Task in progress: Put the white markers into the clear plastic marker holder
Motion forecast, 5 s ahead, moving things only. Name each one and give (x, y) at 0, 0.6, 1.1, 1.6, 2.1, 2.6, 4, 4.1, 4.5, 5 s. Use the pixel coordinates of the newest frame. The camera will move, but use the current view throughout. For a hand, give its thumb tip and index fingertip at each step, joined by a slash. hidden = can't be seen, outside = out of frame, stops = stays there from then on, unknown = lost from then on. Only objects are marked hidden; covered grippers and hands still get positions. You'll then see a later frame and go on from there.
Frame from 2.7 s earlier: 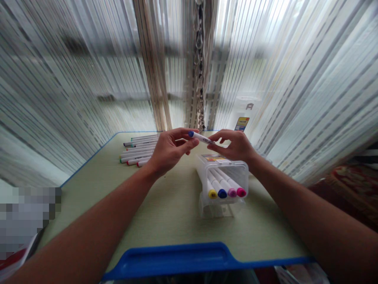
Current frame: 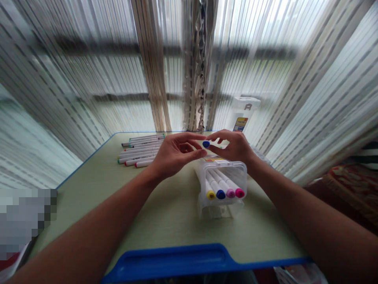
white marker with blue cap and grey tip: (209, 144) (200, 138) (200, 136) (208, 133) (200, 138) (187, 149) (210, 139) (210, 138) (218, 141) (316, 181)
left hand: (210, 156)/(208, 140) (201, 142)/(196, 133) (193, 138)/(188, 134) (196, 144)/(196, 139) (194, 146)/(195, 143) (192, 143)/(195, 137) (195, 143)/(200, 132) (194, 142)/(197, 131) (195, 142)/(200, 136) (192, 139)/(196, 131)
right hand: (206, 146)/(205, 142) (208, 145)/(206, 143) (207, 143)/(210, 136) (215, 134)/(218, 126) (215, 142)/(208, 126) (218, 134)/(211, 126) (213, 141)/(211, 130) (214, 140)/(212, 129) (230, 141)/(227, 136) (373, 208)/outside

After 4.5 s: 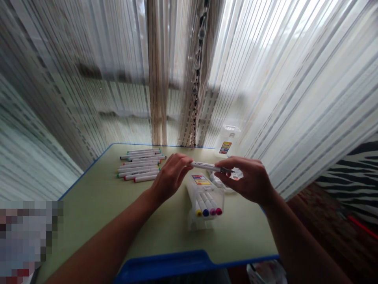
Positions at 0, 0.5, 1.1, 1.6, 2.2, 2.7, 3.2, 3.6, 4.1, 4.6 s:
white marker with blue cap and grey tip: (208, 166) (264, 208) (213, 211) (202, 207) (200, 203) (199, 198) stops
white marker with red cap and grey tip: (148, 178) (148, 178) (148, 178) (148, 178) (148, 178) (148, 178) (148, 178) (148, 178) (157, 177) (160, 178)
left hand: (190, 168)/(194, 164) (189, 167)/(191, 159) (190, 168)/(193, 162) (191, 168)/(193, 162) (190, 168)/(192, 163) (190, 168)/(192, 163) (184, 174)/(186, 177) (184, 173)/(185, 176) (159, 163)/(163, 165) (161, 178)/(159, 181)
right hand: (216, 174)/(214, 170) (283, 227)/(287, 212) (220, 221)/(218, 220) (208, 215)/(207, 219) (204, 214)/(203, 207) (222, 214)/(223, 203) (207, 157)/(206, 162) (207, 160)/(205, 164) stops

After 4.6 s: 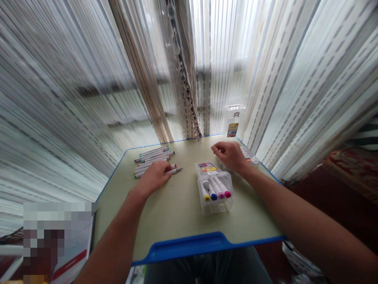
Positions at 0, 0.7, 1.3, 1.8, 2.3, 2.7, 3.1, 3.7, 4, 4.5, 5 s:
white marker with red cap and grey tip: (169, 173) (186, 147) (199, 151) (196, 148) (196, 148) (201, 152) (212, 156) (206, 149) (185, 144) (166, 158) (167, 158)
left hand: (171, 172)/(171, 175) (188, 149)/(188, 145) (199, 159)/(198, 154) (190, 155)/(191, 150) (192, 157)/(189, 150) (190, 152)/(189, 157) (188, 152)/(188, 159) (195, 158)/(192, 152) (184, 153)/(181, 148) (182, 155)/(182, 154) (182, 156)/(183, 155)
right hand: (213, 148)/(212, 152) (209, 143)/(209, 147) (209, 145)/(208, 145) (211, 145)/(209, 142) (212, 143)/(211, 143) (212, 143)/(211, 144) (213, 142)/(212, 145) (213, 142)/(213, 145) (213, 140)/(209, 147) unknown

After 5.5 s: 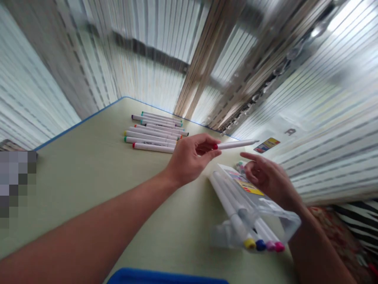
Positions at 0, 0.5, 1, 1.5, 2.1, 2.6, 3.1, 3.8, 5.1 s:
white marker with red cap and grey tip: (235, 144) (255, 154) (250, 154) stops
left hand: (225, 154)/(222, 146) (240, 161)/(232, 149) (236, 160)/(230, 146) (230, 153)/(221, 146) (234, 153)/(225, 148) (234, 152)/(226, 149) (231, 150)/(229, 141) (230, 147)/(228, 141) (234, 151)/(229, 142)
right hand: (257, 157)/(243, 155) (275, 159)/(267, 151) (273, 156)/(264, 161) (270, 164)/(264, 155) (272, 158)/(266, 157) (274, 160)/(268, 155) (272, 160)/(266, 154) (269, 160)/(266, 158) (273, 163)/(269, 157)

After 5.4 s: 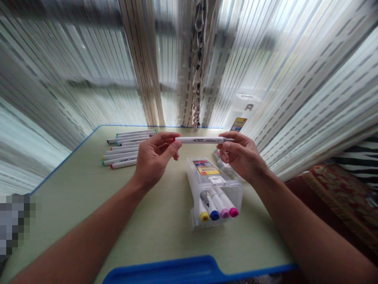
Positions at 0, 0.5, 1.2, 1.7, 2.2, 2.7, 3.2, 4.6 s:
left hand: (185, 143)/(182, 137) (185, 146)/(184, 138) (188, 146)/(189, 144) (182, 144)/(189, 140) (188, 148)/(190, 146) (194, 153)/(189, 150) (186, 143)/(191, 142) (191, 151)/(193, 148)
right hand: (222, 145)/(221, 138) (220, 145)/(221, 139) (218, 148)/(220, 143) (219, 144)/(220, 142) (218, 143)/(219, 145) (215, 148)/(214, 144) (219, 141)/(219, 145) (220, 140)/(222, 148)

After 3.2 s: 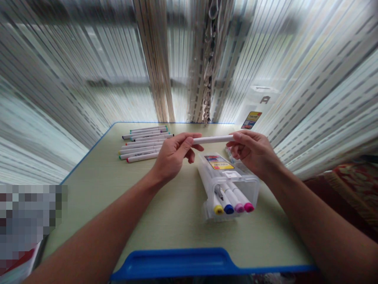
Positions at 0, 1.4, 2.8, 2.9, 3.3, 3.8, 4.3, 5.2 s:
white marker with red cap and grey tip: (214, 140) (216, 141) (213, 144) (213, 144) (214, 142) (210, 142) (209, 145) (213, 142)
left hand: (198, 138)/(202, 137) (203, 145)/(204, 142) (207, 147)/(200, 146) (206, 146)/(201, 145) (200, 143)/(203, 142) (196, 140)/(201, 140) (205, 150)/(198, 147) (201, 145)/(203, 142)
right hand: (232, 135)/(232, 140) (233, 134)/(235, 143) (228, 142)/(228, 142) (229, 140)/(229, 142) (230, 137)/(231, 141) (227, 140)/(226, 139) (224, 146)/(222, 143) (229, 140)/(228, 140)

